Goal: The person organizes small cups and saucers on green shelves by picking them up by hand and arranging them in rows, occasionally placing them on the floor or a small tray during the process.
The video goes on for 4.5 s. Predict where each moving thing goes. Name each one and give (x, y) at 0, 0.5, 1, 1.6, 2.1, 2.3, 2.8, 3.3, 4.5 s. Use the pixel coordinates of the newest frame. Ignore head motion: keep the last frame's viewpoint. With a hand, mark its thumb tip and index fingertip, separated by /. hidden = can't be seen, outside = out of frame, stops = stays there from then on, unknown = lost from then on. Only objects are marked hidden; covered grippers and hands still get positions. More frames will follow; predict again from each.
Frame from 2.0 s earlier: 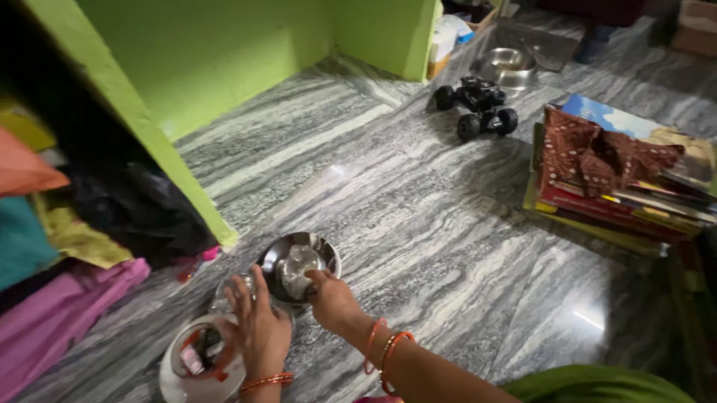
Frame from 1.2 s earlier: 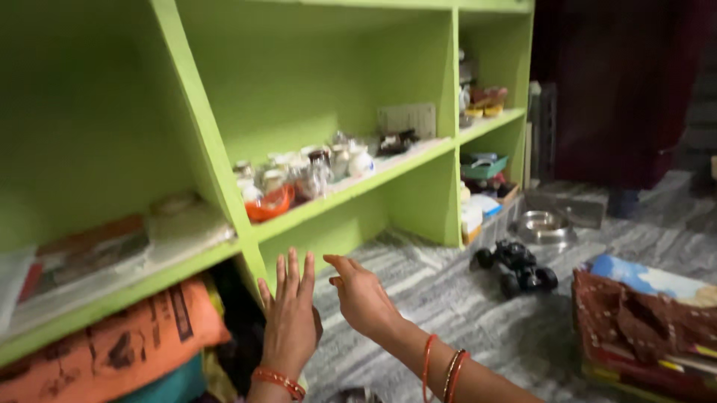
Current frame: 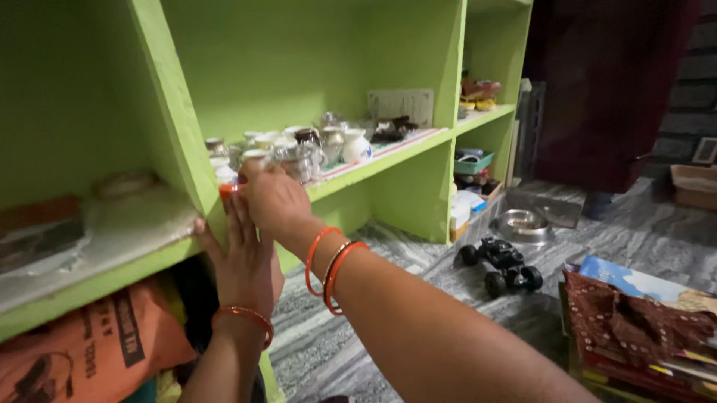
small orange bowl: (229, 193) (243, 206) (290, 305) outside outside outside outside outside hidden
left hand: (264, 245)/(255, 200) (251, 292)/(243, 237) outside/(252, 366) outside outside outside outside outside (264, 234)/(271, 173)
right hand: (243, 192)/(248, 178) (269, 205)/(266, 192) (321, 304)/(318, 298) outside outside outside outside outside (320, 205)/(315, 178)

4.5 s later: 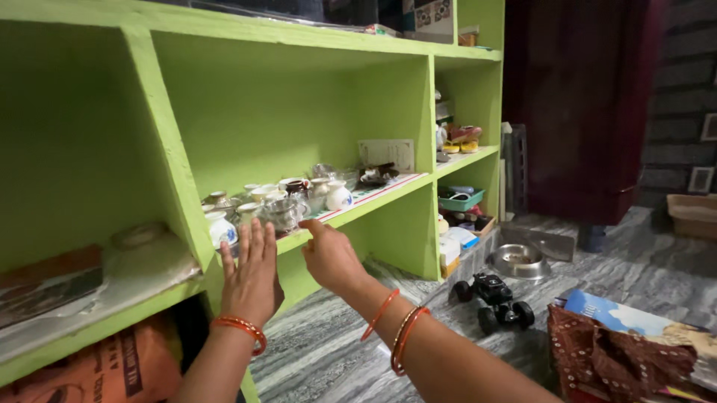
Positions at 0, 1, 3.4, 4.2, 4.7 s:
shiny glass cup with handle: (285, 213) (271, 213) outside hidden hidden
left hand: (261, 270)/(267, 220) (268, 262)/(263, 228) (272, 293)/(249, 242) (264, 268)/(256, 231) (262, 267)/(255, 235)
right hand: (306, 246)/(302, 223) (292, 228)/(274, 194) outside (300, 240)/(289, 227) (256, 223)/(254, 195)

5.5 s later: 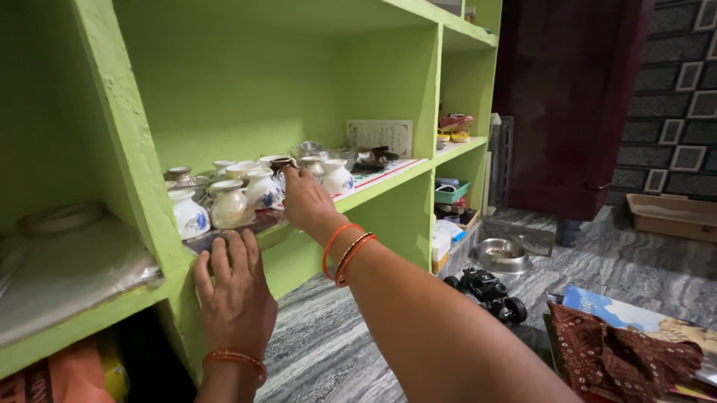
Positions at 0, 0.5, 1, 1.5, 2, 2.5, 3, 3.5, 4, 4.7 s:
translucent fluted bowl: (295, 192) (288, 197) (301, 205) outside outside outside outside outside outside outside
left hand: (250, 276)/(243, 232) (249, 280)/(241, 234) (254, 286)/(243, 231) outside outside outside outside outside outside outside
right hand: (292, 202)/(291, 172) (307, 190)/(302, 188) (328, 219)/(324, 213) outside outside outside outside outside outside outside

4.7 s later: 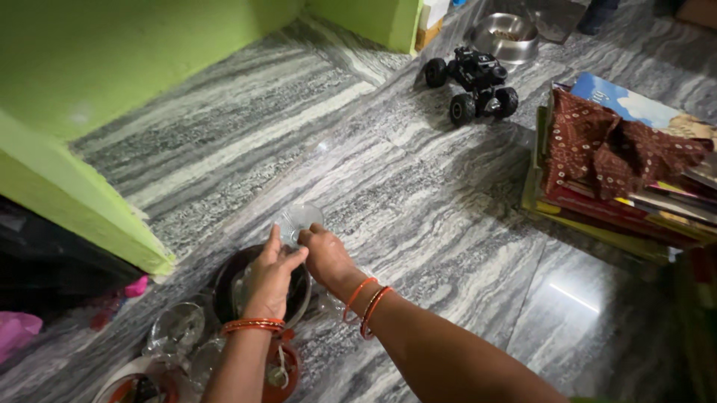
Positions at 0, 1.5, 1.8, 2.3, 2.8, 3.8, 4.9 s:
translucent fluted bowl: (299, 222) hidden hidden hidden hidden hidden (302, 242)
cream ceramic jug: outside outside outside outside outside outside (263, 84)
left hand: (305, 250)/(277, 229) outside outside outside unknown

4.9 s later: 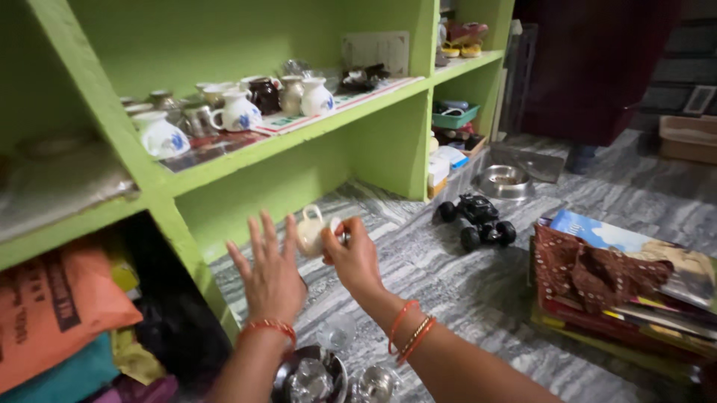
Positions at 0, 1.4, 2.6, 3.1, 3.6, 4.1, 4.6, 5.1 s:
cream ceramic jug: (315, 234) (350, 340) stops
white jug with blue flowers: (316, 97) (316, 97) (316, 97) (316, 97) (316, 97) (292, 80) (286, 86) (316, 102)
left hand: (277, 267)/(285, 213) (319, 375)/(317, 334) (310, 342)/(316, 297) (286, 203)/(303, 149) (274, 128)/(278, 84) (274, 136)/(272, 89) (276, 137)/(274, 91) (279, 142)/(278, 99)
right hand: (324, 230)/(337, 234) (354, 341)/(358, 331) (345, 312)/(346, 299) (322, 161)/(323, 151) (307, 91)/(308, 59) (287, 77)/(298, 59) (281, 74)/(295, 64) (312, 89)/(328, 81)

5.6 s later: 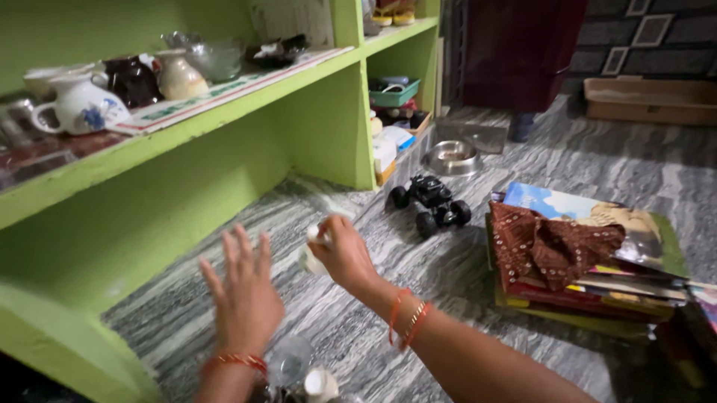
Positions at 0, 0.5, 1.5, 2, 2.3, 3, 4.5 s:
white jug with blue flowers: (317, 251) (317, 335) (299, 338) stops
white jug with blue flowers: outside outside outside outside outside outside (159, 173)
left hand: (255, 284)/(259, 227) (289, 381)/(284, 334) (295, 374)/(288, 331) (219, 316)/(221, 254) (80, 239)/(64, 153) outside (68, 275)/(17, 190)
right hand: (309, 243)/(323, 231) (315, 336)/(323, 324) (322, 342)/(313, 327) (257, 251)/(242, 240) (102, 156)/(79, 134) outside (152, 163)/(186, 149)

